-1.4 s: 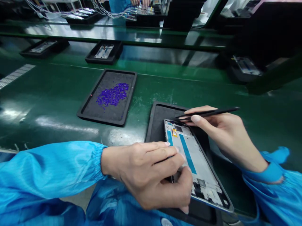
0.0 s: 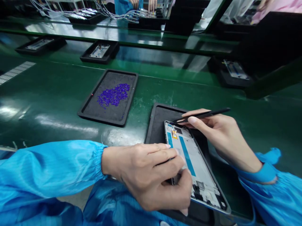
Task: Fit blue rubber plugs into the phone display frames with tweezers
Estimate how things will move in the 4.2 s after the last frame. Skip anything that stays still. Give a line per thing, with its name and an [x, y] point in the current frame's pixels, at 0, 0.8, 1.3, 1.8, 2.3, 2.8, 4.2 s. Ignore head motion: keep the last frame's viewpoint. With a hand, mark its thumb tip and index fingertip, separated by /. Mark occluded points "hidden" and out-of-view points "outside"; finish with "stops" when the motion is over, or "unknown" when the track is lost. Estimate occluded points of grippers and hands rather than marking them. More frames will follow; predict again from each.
black tweezers: [202, 116] [200, 119] [201, 118] [206, 114] [242, 103] [260, 139] [268, 158]
black foam tray: [182, 161] [182, 161] [182, 161] [182, 161] [181, 162] [167, 83] [145, 60]
phone display frame: [193, 164] [194, 164] [196, 163] [175, 154] [165, 144] [160, 81] [146, 58]
black foam tray: [233, 72] [233, 72] [233, 72] [233, 72] [233, 72] [233, 72] [222, 76]
phone display frame: [235, 70] [235, 70] [235, 70] [235, 70] [235, 70] [235, 70] [225, 68]
left hand: [190, 214]/[183, 174] [192, 217]/[183, 172] [193, 207]/[185, 168] [174, 192]/[173, 171] [163, 208]/[153, 191] [160, 101]/[160, 97] [200, 87]/[201, 83]
right hand: [188, 117]/[181, 123] [187, 119]/[180, 125] [187, 119]/[180, 125] [192, 115]/[184, 118] [227, 100]/[215, 99] [238, 132]/[220, 126] [245, 153]/[225, 144]

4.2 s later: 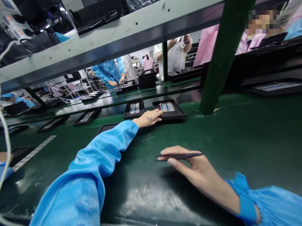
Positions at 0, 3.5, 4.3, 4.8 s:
black tweezers: [179, 156] [163, 140] [165, 143] [163, 145]
black foam tray: [168, 110] [154, 181] stops
phone display frame: [167, 107] [155, 168] stops
left hand: [160, 120]/[161, 117] [102, 148]/[104, 151] [141, 150]/[144, 157] [142, 150]/[143, 156]
right hand: [167, 157]/[161, 155] [155, 142]/[156, 144] [156, 144]/[152, 145] [153, 147]/[149, 147]

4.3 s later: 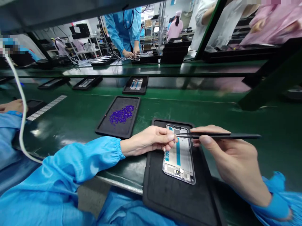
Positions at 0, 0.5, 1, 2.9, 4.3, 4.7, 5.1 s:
black tweezers: [218, 136] [212, 137] [213, 142] [189, 126] stops
blue rubber plug: [175, 135] [175, 137] [174, 138] [166, 135] stops
right hand: [200, 134]/[192, 132] [194, 136]/[186, 133] [193, 139]/[186, 137] [176, 128]/[175, 129] stops

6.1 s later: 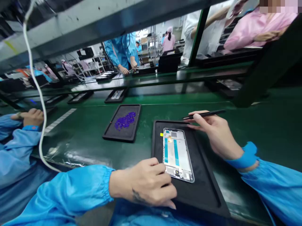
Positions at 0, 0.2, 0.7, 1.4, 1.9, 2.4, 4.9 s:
black tweezers: [204, 114] [217, 115] [226, 144] [195, 163] [185, 182] hidden hidden
black foam tray: [183, 163] [179, 151] [165, 103] [155, 95] stops
phone display frame: [177, 154] [172, 143] [161, 101] [154, 93] stops
black foam tray: [229, 87] [229, 87] [229, 87] [229, 87] [229, 87] [221, 91] [178, 165]
phone display frame: [231, 85] [231, 85] [231, 85] [231, 85] [231, 85] [220, 88] [170, 152]
left hand: [180, 207]/[165, 189] [175, 181]/[161, 172] [165, 113]/[163, 110] [173, 118]/[173, 115] [209, 111]/[209, 105] [215, 102]/[214, 97] [129, 125]/[128, 126]
right hand: [192, 114]/[190, 114] [203, 113]/[198, 113] [208, 142]/[199, 140] [189, 162]/[182, 160] [180, 181]/[177, 176] [178, 179]/[177, 176] unknown

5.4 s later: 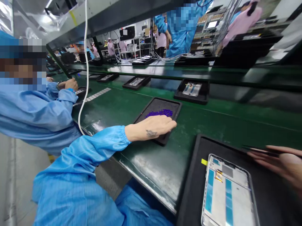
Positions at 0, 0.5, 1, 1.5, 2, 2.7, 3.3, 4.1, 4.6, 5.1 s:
black tweezers: hidden hidden outside outside outside outside [270, 163] [269, 169] [275, 171] [271, 170]
phone display frame: [228, 195] [228, 195] [228, 195] [228, 195] [228, 195] [234, 216] [229, 211] outside [248, 224] outside
blue rubber plug: hidden hidden [223, 168] [224, 170] [225, 170] [255, 166] [222, 163] [216, 164] hidden hidden
left hand: [166, 127]/[169, 129] [232, 158]/[223, 161] [227, 164]/[221, 164] [232, 169]/[221, 167] [231, 168]/[222, 167] outside outside outside outside outside

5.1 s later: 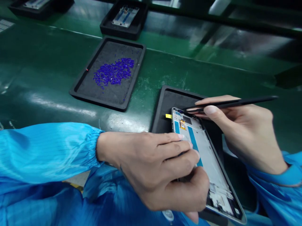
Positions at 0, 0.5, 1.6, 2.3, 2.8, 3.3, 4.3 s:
black tweezers: [229, 104] [228, 106] [227, 106] [246, 99] outside outside [233, 92]
black foam tray: [192, 151] [192, 151] [192, 151] [192, 151] [203, 163] [231, 63] outside
phone display frame: [204, 164] [204, 163] [205, 164] [204, 156] [270, 199] [249, 54] outside
left hand: [198, 217]/[197, 190] outside/[196, 175] outside/[196, 169] [182, 191]/[181, 163] [163, 185]/[152, 170] [194, 82]/[191, 75] [179, 145]/[179, 142]
right hand: [202, 105]/[196, 107] [204, 106]/[195, 108] [205, 105]/[196, 108] [222, 97]/[214, 94] outside [274, 207]/[276, 202] [236, 85]/[213, 91]

